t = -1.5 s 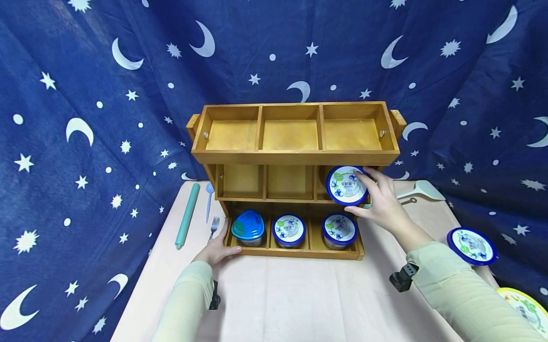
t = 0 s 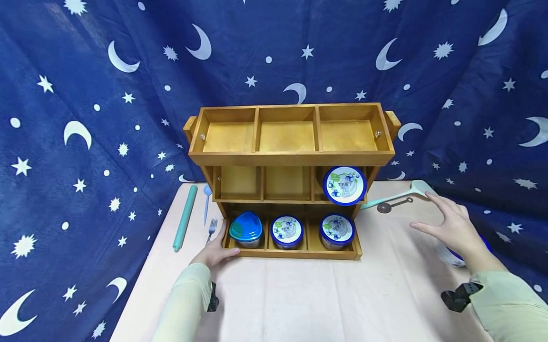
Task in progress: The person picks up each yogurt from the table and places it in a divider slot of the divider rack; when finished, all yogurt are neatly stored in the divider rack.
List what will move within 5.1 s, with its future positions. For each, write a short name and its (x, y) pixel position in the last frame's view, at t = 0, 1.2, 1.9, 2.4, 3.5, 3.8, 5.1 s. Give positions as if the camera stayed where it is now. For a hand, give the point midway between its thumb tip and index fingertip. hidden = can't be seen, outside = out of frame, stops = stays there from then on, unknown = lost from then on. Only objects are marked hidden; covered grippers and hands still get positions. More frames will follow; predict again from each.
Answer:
blue-lidded yogurt tub: (453, 255) (455, 246) (455, 246) (452, 247) (439, 244) (419, 231) (390, 220)
right hand: (429, 208) (465, 234) (464, 240) (463, 241) (448, 239) (427, 230) (394, 225)

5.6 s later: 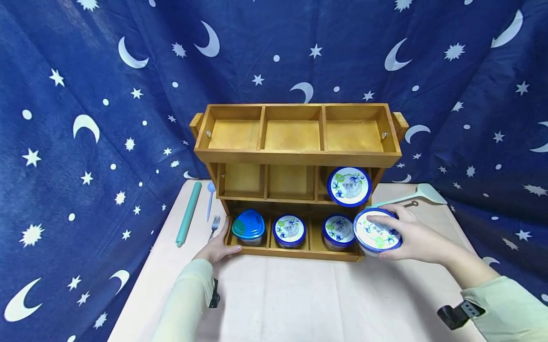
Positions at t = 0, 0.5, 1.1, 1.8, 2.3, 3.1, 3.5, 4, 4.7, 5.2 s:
blue-lidded yogurt tub: (377, 232) (347, 236) (316, 226) (303, 197) (296, 191) (291, 186) stops
right hand: (378, 240) (350, 246) (317, 236) (305, 207) (299, 200) (294, 192) (294, 193) (295, 193) (312, 201) (354, 197)

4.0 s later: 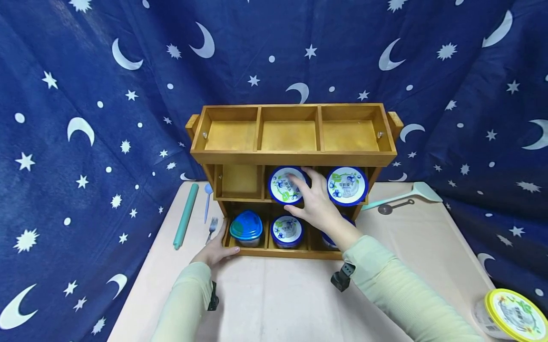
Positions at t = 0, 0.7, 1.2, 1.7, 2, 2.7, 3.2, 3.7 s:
right hand: (292, 193) (309, 201) (351, 196) (376, 196) (396, 186) (452, 186) (481, 210) (494, 235)

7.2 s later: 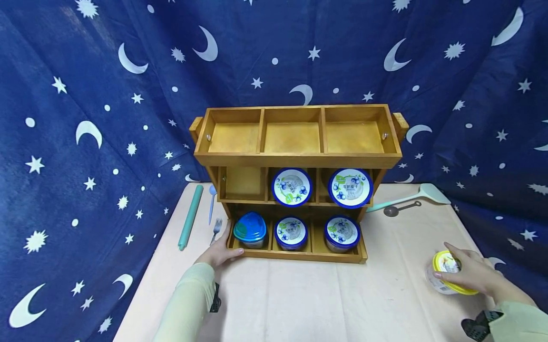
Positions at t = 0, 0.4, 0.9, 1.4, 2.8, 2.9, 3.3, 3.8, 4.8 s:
yellow-lidded yogurt tub: (450, 273) (441, 267) (438, 265) (423, 248) (392, 229) (389, 228) (376, 230) (345, 231) (260, 212)
right hand: (451, 258) (439, 256) (440, 258) (429, 248) (395, 233) (392, 233) (378, 235) (347, 236) (262, 219)

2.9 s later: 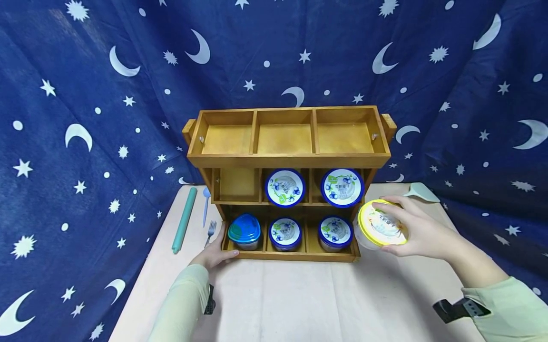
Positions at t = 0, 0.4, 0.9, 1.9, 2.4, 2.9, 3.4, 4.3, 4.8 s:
yellow-lidded yogurt tub: (379, 225) (367, 227) (337, 229) (254, 212) (247, 199) (238, 197) (236, 196) (237, 189) (238, 187)
right hand: (383, 231) (370, 232) (339, 234) (255, 219) (248, 205) (238, 204) (237, 201) (237, 195) (239, 193)

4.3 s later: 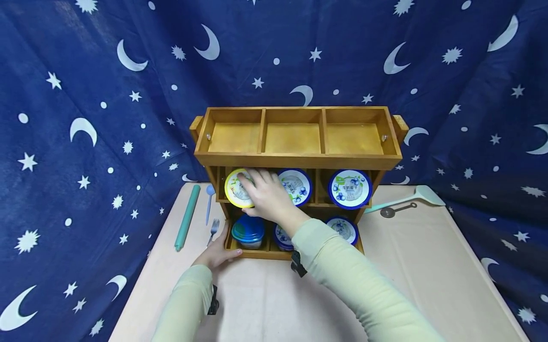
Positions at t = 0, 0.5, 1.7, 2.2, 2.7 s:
right hand: (243, 194) (245, 192) (251, 199) (276, 200) (298, 198)

